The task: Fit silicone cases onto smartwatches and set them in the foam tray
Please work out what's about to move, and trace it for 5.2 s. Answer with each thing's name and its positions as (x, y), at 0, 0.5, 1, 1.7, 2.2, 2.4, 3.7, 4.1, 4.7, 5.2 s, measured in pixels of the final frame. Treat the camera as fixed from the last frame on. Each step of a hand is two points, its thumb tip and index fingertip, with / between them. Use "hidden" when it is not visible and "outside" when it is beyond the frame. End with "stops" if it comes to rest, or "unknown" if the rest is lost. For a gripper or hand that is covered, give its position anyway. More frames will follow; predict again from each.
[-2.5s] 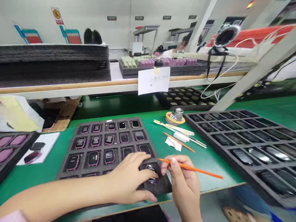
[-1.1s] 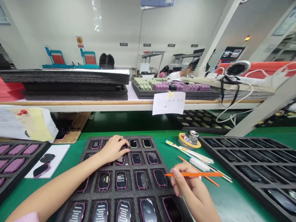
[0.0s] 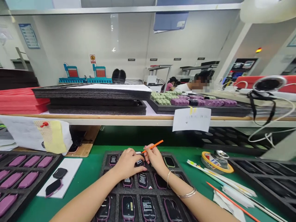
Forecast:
orange plastic pry stick: (152, 146) (153, 146) (153, 146) (150, 147) (138, 146) (135, 144) (134, 148) (123, 148) (123, 149) (127, 149)
left hand: (147, 170)/(144, 161) (148, 169)/(145, 161) (144, 166)/(144, 162) (141, 163)/(135, 158) (128, 168)/(128, 162) (128, 166)/(128, 162) (115, 165)/(115, 160) (115, 166)/(114, 161) (115, 166)/(111, 156) (120, 180)/(116, 181)
right hand: (144, 145)/(142, 146) (143, 144)/(141, 145) (143, 145)/(142, 146) (138, 150)/(138, 150) (129, 145)/(128, 146) (124, 146)/(124, 146) (124, 149)/(124, 151) (114, 150)/(114, 151) (114, 151)/(113, 153) (117, 149)/(116, 151)

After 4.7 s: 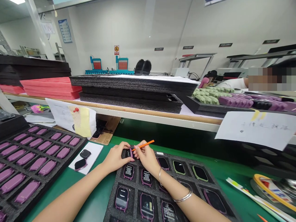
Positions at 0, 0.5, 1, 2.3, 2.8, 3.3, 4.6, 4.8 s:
orange plastic pry stick: (143, 145) (148, 145) (144, 159) (171, 161) (164, 168) (164, 169) (187, 171) (187, 171)
left hand: (133, 159)/(130, 148) (139, 174)/(135, 175) (128, 179)/(128, 172) (154, 189)/(152, 179) (148, 187)/(148, 175) (150, 186)/(149, 173) (168, 191)/(167, 176) (176, 197)/(173, 184)
right hand: (133, 145)/(133, 147) (137, 143)/(136, 145) (133, 159)/(136, 162) (159, 158)/(158, 161) (152, 165)/(154, 172) (153, 167)/(156, 176) (174, 169)/(174, 175) (173, 169)/(174, 175)

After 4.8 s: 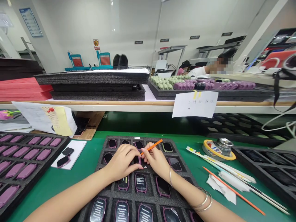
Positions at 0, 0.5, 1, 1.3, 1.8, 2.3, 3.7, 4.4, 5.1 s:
orange plastic pry stick: (152, 147) (157, 155) (156, 168) (156, 168) (160, 166) (136, 163) (120, 160) (119, 167) (122, 173)
left hand: (144, 168)/(142, 159) (143, 195)/(144, 184) (143, 195)/(140, 178) (142, 196)/(140, 177) (127, 189)/(126, 182) (123, 190)/(124, 181) (106, 192)/(108, 181) (105, 193)/(104, 178) outside/(102, 214)
right hand: (141, 147)/(144, 153) (145, 155)/(148, 161) (144, 168)/(146, 176) (144, 169)/(147, 175) (146, 166)/(150, 174) (124, 162)/(127, 169) (107, 163)/(111, 166) (108, 171)/(109, 174) (109, 175)/(107, 178)

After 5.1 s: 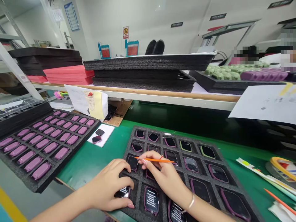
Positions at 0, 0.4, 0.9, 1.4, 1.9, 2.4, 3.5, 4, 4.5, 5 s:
orange plastic pry stick: (155, 160) (146, 178) (147, 187) (186, 190) (181, 197) (237, 200) outside (276, 211) (278, 207) (278, 207)
grey foam watch tray: (173, 173) (173, 173) (173, 173) (173, 173) (173, 173) (173, 173) (173, 173) (174, 163) (172, 152) (171, 151)
stack of purple smartwatches: hidden hidden hidden hidden hidden hidden hidden hidden (222, 181) (194, 171)
left hand: (134, 207)/(133, 190) (128, 202)/(129, 193) (127, 200)/(126, 181) outside/(159, 207) (151, 214)/(152, 203) outside/(166, 211) outside/(181, 212) (175, 213)/(177, 178) (166, 156)/(162, 155) (159, 162)/(154, 157)
right hand: (142, 159)/(139, 161) (135, 176)/(136, 183) (136, 184)/(137, 190) (167, 179)/(169, 186) (162, 187)/(163, 197) (191, 175)/(189, 182) (192, 206)/(189, 220) (278, 200)/(249, 189) (233, 189)/(215, 175) (200, 181)/(188, 164)

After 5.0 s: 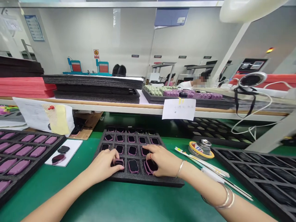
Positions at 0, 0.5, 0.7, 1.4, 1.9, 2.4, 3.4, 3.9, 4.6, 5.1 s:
stack of purple smartwatches: (150, 166) (136, 165) (133, 164) (133, 174) (136, 180) (135, 185) (133, 186) (131, 189) (134, 192) (136, 184)
left hand: (123, 165)/(119, 162) (139, 202)/(134, 192) (147, 198)/(141, 208) (124, 161)/(140, 176) (131, 166)/(138, 177) (146, 206)/(142, 178) (145, 201)/(141, 184) (143, 206)/(141, 182) (143, 202)/(145, 180) (145, 202)/(144, 180)
right hand: (154, 174)/(146, 161) (140, 171)/(133, 159) (135, 173)/(128, 160) (135, 179)/(129, 162) (126, 191)/(132, 156) (126, 198)/(130, 163) (126, 195)/(130, 162) (125, 207)/(125, 169) (124, 203)/(129, 158) (127, 194)/(129, 167)

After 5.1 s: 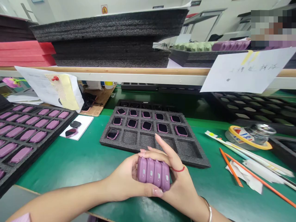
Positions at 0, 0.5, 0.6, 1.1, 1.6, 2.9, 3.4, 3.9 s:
orange plastic pry stick: (230, 167) (230, 167) (230, 167) (230, 167) (230, 167) (221, 162) outside outside
stack of purple smartwatches: (153, 173) (153, 175) (153, 175) (150, 173) (150, 174) (146, 175) (144, 171) (148, 171)
left hand: (167, 198)/(165, 168) (167, 204)/(159, 166) (168, 203)/(159, 165) (165, 192)/(153, 163) (167, 203)/(151, 159) (158, 198)/(152, 156) (154, 187)/(151, 165) (159, 189)/(153, 166)
right hand: (141, 180)/(145, 151) (140, 185)/(148, 147) (141, 185)/(147, 147) (140, 177)/(148, 142) (137, 180)/(146, 142) (217, 152)/(226, 158) (273, 123)/(280, 122) (263, 116)/(255, 124)

